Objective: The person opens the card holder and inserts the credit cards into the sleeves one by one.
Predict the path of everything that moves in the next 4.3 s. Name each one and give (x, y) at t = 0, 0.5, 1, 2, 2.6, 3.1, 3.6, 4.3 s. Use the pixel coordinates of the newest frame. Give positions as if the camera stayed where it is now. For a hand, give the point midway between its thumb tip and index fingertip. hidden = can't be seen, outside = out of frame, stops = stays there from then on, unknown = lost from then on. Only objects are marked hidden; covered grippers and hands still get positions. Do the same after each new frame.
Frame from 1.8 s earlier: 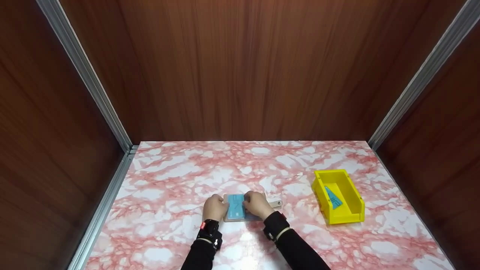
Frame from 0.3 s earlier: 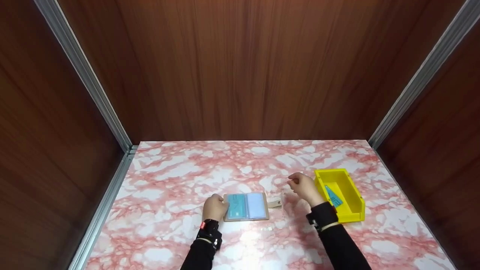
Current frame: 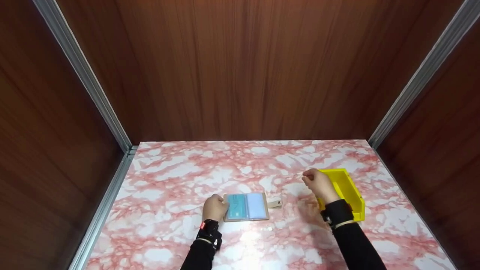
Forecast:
right hand: (307, 174) (323, 172) (335, 179) (339, 189) (338, 190) stops

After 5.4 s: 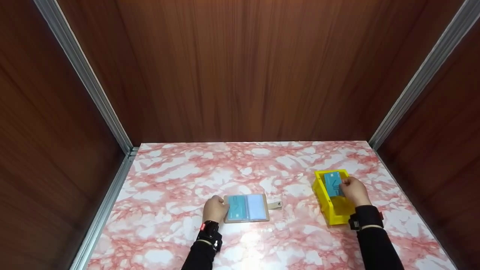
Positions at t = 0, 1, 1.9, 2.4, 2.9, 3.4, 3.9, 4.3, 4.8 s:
teal credit card: (333, 184) (325, 173) (303, 177) (291, 182) (279, 188) (270, 193) (263, 197) (256, 197) (248, 198)
left hand: (229, 201) (229, 201) (229, 201) (229, 201) (229, 201) (229, 201) (230, 196) (236, 193) (243, 193)
right hand: (346, 183) (337, 171) (315, 174) (302, 179) (290, 185) (281, 190) (274, 195) (267, 195) (260, 197)

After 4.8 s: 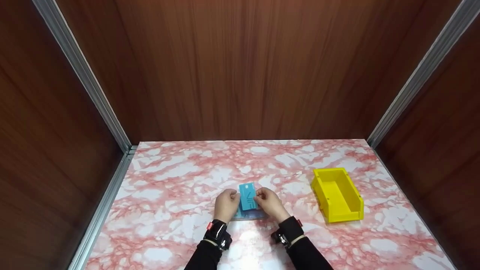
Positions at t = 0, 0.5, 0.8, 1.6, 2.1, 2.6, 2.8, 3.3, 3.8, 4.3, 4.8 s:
teal credit card: (247, 197) (245, 197) (245, 197) (239, 199) (239, 202) (239, 204) stops
left hand: (242, 191) (243, 191) (243, 192) (237, 193) (238, 196) (238, 198) (238, 199) stops
right hand: (259, 195) (256, 196) (256, 196) (266, 194) (270, 197) stops

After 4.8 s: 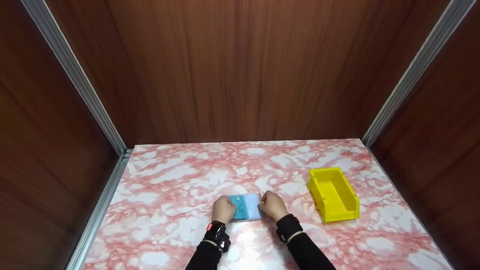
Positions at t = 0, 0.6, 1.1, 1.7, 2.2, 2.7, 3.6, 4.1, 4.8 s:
teal credit card: (238, 207) (242, 206) (245, 206) (249, 205) stops
left hand: (235, 204) (240, 202) (243, 201) (247, 201) (247, 202) (241, 200) (222, 199) stops
right hand: (266, 202) (266, 201) (265, 201) (266, 201) (266, 201) (265, 201) (274, 197) (271, 200) (267, 201)

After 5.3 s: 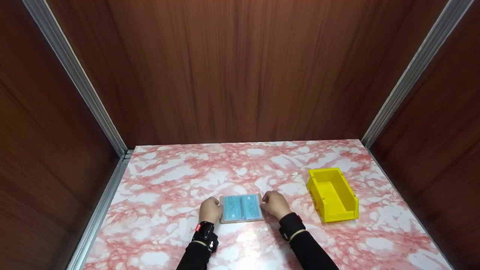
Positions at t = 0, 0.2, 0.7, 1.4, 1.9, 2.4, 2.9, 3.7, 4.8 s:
beige card holder with clear sleeves: (242, 208) (242, 208) (242, 208) (242, 207) (245, 206) (249, 205) stops
left hand: (224, 202) (224, 202) (224, 200) (228, 196) (239, 193) (249, 199) (250, 204) stops
right hand: (267, 202) (267, 202) (266, 202) (265, 201) (266, 201) (265, 202) (266, 201) (269, 201) (280, 199)

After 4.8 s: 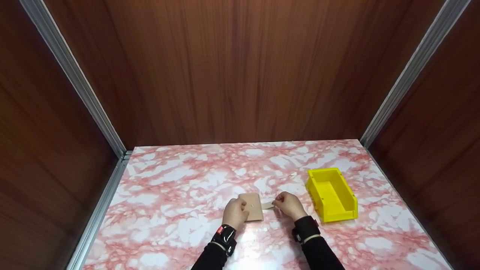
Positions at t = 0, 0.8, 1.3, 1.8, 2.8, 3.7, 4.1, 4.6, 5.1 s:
right hand: (279, 199) (277, 199) (272, 197) (267, 197) (261, 200) (259, 201) stops

